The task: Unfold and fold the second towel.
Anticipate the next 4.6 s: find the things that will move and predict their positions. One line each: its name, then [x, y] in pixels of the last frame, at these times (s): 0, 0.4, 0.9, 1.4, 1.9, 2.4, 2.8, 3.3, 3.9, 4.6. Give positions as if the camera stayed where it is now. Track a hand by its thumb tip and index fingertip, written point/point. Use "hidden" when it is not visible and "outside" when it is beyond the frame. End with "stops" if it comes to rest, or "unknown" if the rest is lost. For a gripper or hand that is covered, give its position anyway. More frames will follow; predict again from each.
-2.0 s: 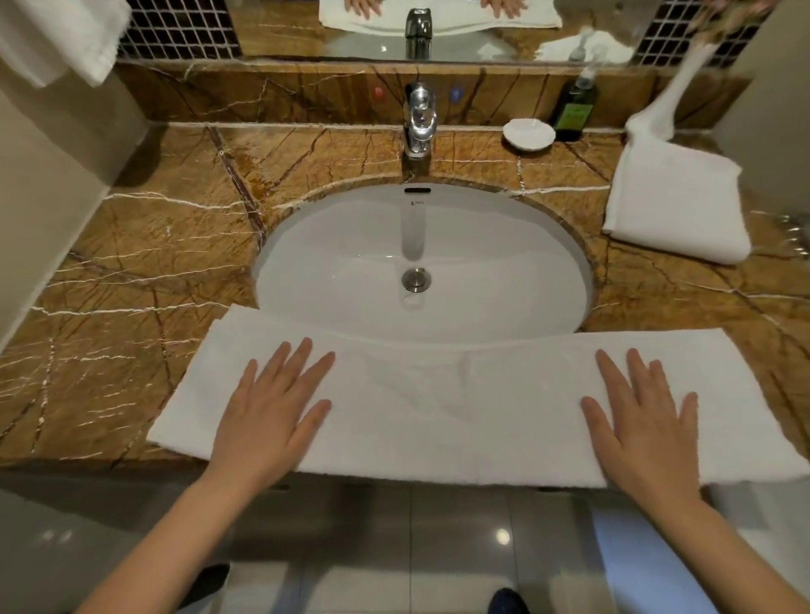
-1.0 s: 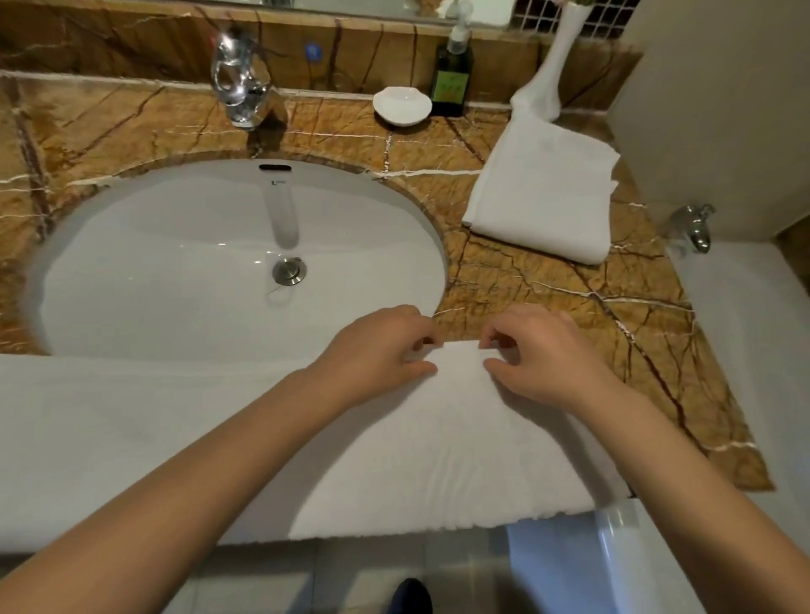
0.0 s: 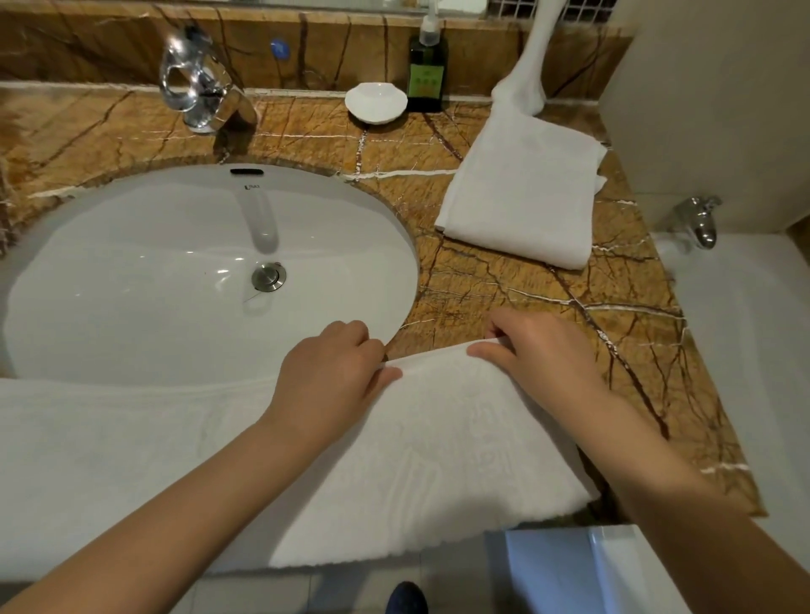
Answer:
white hand towel: [209, 468] [222, 466] [294, 472] [309, 469] [309, 471] [319, 466] [327, 460] [326, 456] [322, 454] [218, 464]
left hand: [399, 368]/[372, 368] [403, 351]/[371, 376] [360, 398]/[340, 386] [355, 406]/[343, 392] [344, 361]/[337, 371] [334, 360]/[314, 377] [321, 358]/[282, 384] [289, 380]/[238, 393] [86, 435]/[85, 416] outside
right hand: [461, 349]/[494, 346] [433, 397]/[442, 343] [499, 403]/[504, 345] [409, 384]/[400, 369] [374, 363]/[387, 366] [375, 360]/[413, 366] [394, 348]/[416, 345] [353, 469]/[357, 397] [145, 407]/[147, 395] outside

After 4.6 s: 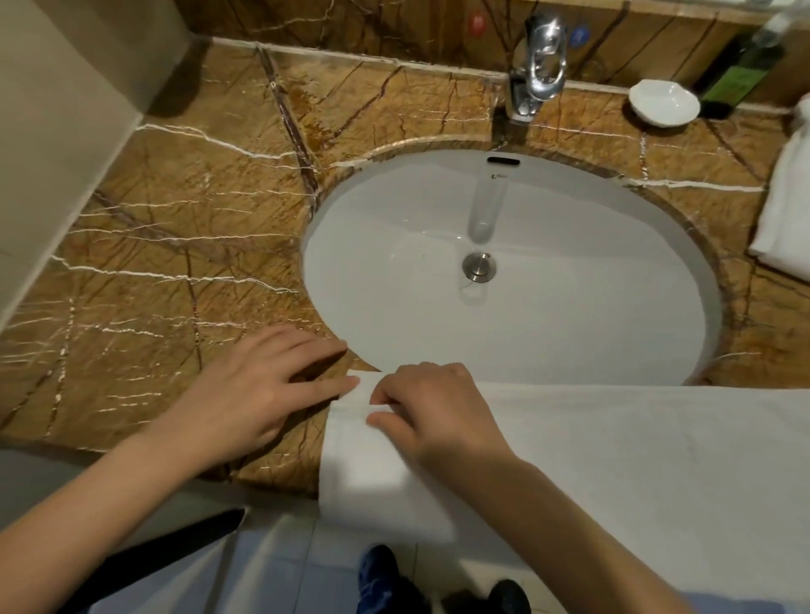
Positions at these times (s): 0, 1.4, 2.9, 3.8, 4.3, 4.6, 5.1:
white hand towel: [645, 481] [658, 469] [662, 483] [660, 492] [646, 488] [643, 486] [640, 473]
left hand: [283, 392]/[349, 374] [339, 380]/[329, 391] [403, 402]/[393, 359] [406, 371]/[387, 369] [398, 376]/[365, 380] [414, 381]/[413, 360] [451, 437]/[454, 377]
right hand: [360, 404]/[363, 402] [415, 350]/[429, 361] [551, 474]/[549, 408] [541, 380]/[559, 384] [544, 394]/[565, 397] [547, 380]/[553, 377] [557, 428]/[561, 383]

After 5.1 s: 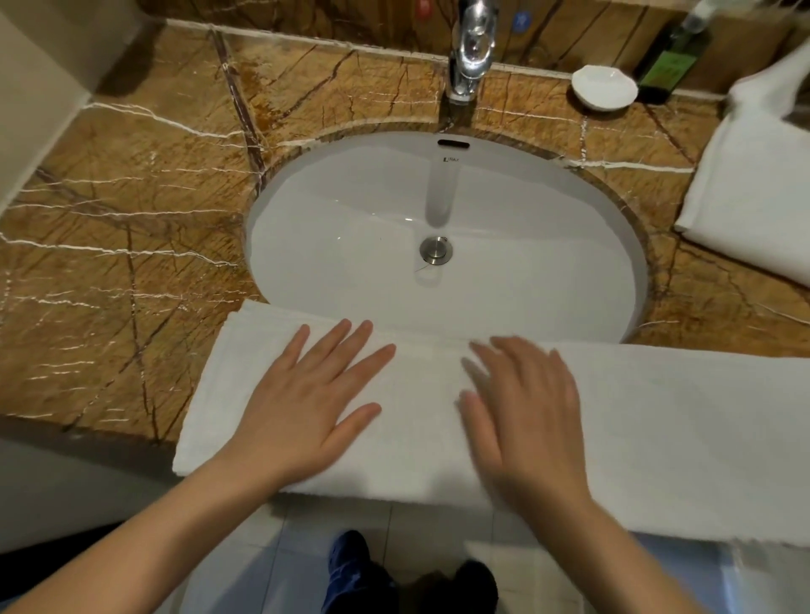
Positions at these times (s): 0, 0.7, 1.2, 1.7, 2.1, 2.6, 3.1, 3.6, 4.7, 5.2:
white hand towel: [544, 428] [540, 432] [475, 431] [404, 437] [389, 426] [402, 434] [449, 426] [499, 430] [530, 431] [510, 433]
left hand: [372, 400]/[382, 345] [282, 381]/[286, 330] [208, 393]/[218, 334] [187, 387]/[204, 327] [192, 404]/[213, 346] [163, 399]/[182, 379] [283, 400]/[293, 338] [355, 420]/[359, 357] [408, 414]/[399, 359] [446, 358]/[448, 351]
right hand: [473, 389]/[481, 348] [615, 403]/[631, 352] [252, 328]/[250, 315] [231, 339]/[239, 321] [222, 294]/[229, 294] [218, 313]/[228, 312] [382, 396]/[398, 358] [629, 422]/[632, 374] [754, 411]/[756, 359] [524, 349]/[526, 353]

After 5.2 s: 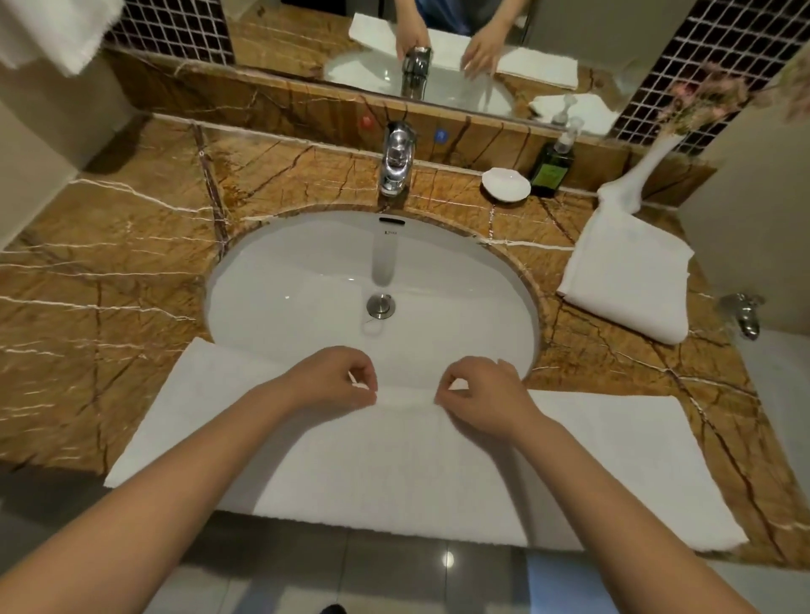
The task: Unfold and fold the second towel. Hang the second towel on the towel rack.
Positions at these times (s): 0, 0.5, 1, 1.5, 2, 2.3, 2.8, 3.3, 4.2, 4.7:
white hand towel: [424, 462] [426, 463] [430, 455] [419, 457] [428, 457] [437, 456] [429, 437] [438, 448] hidden hidden
left hand: [373, 398]/[375, 393] [380, 405]/[385, 385] [375, 378]/[367, 376] [348, 366]/[364, 355] [252, 466]/[212, 471] [373, 490]/[386, 523] [404, 488]/[414, 498] [303, 471]/[279, 482] unknown
right hand: [437, 389]/[440, 393] [428, 400]/[437, 390] [434, 372]/[443, 375] [425, 382]/[439, 390] [391, 392]/[412, 392] [395, 393]/[411, 391] [406, 387]/[425, 351] [348, 313]/[368, 312] unknown

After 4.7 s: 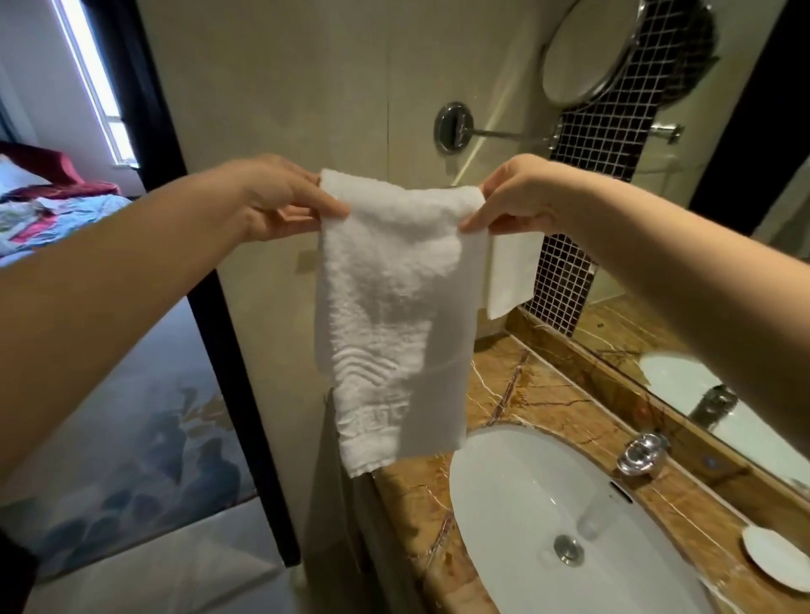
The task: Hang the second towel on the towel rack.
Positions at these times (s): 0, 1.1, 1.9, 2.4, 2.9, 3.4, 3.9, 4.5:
white hand towel: [399, 317] [408, 220] [402, 126] [416, 88] [407, 85] [404, 117] [403, 143] [401, 174]
left hand: [346, 211]/[348, 194] [368, 125]/[349, 116] [369, 11]/outside outside outside [371, 2]/outside [371, 37]/[356, 23] [371, 85]/[362, 77]
right hand: [455, 231]/[463, 217] [451, 132]/[460, 135] [447, 28]/[456, 30] outside outside [445, 19]/[454, 19] [441, 51]/[449, 50] [438, 95]/[445, 94]

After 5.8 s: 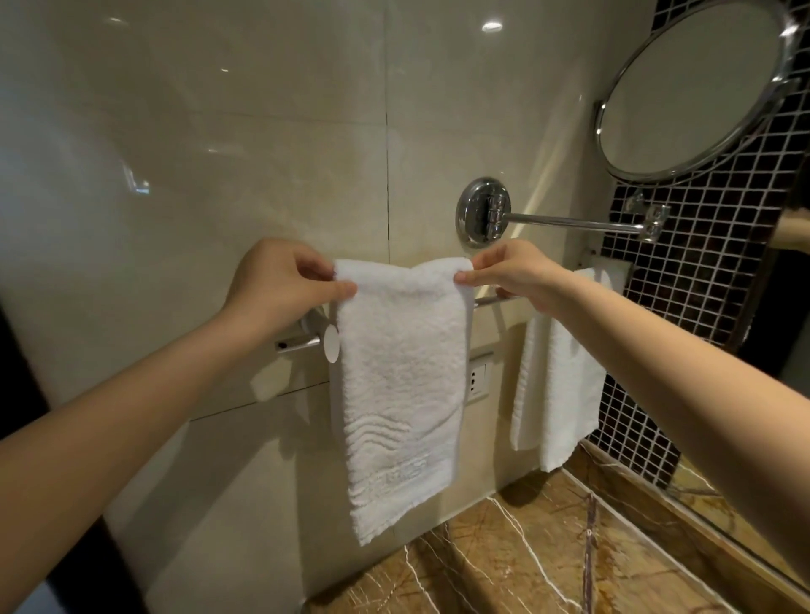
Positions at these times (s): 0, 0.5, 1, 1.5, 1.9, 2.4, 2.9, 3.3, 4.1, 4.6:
white hand towel: [402, 386] [406, 407] [407, 411] [404, 410] [408, 405] [412, 419] [412, 415] [407, 407] stops
left hand: [356, 287]/[339, 277] [361, 319]/[338, 322] [339, 324]/[325, 318] [364, 390]/[351, 385] [371, 366]/[371, 377] [361, 393]/[345, 434] [362, 393]/[345, 429] [357, 416]/[349, 446] [376, 463]/[372, 483] [386, 493]/[374, 492]
right hand: [452, 280]/[467, 280] [456, 305]/[467, 298] [467, 309]/[473, 292] [451, 336]/[447, 329] [450, 335]/[445, 342] [454, 375]/[447, 377] [455, 374]/[450, 388] [450, 392]/[444, 396] [454, 441]/[450, 438] [451, 467]/[449, 457]

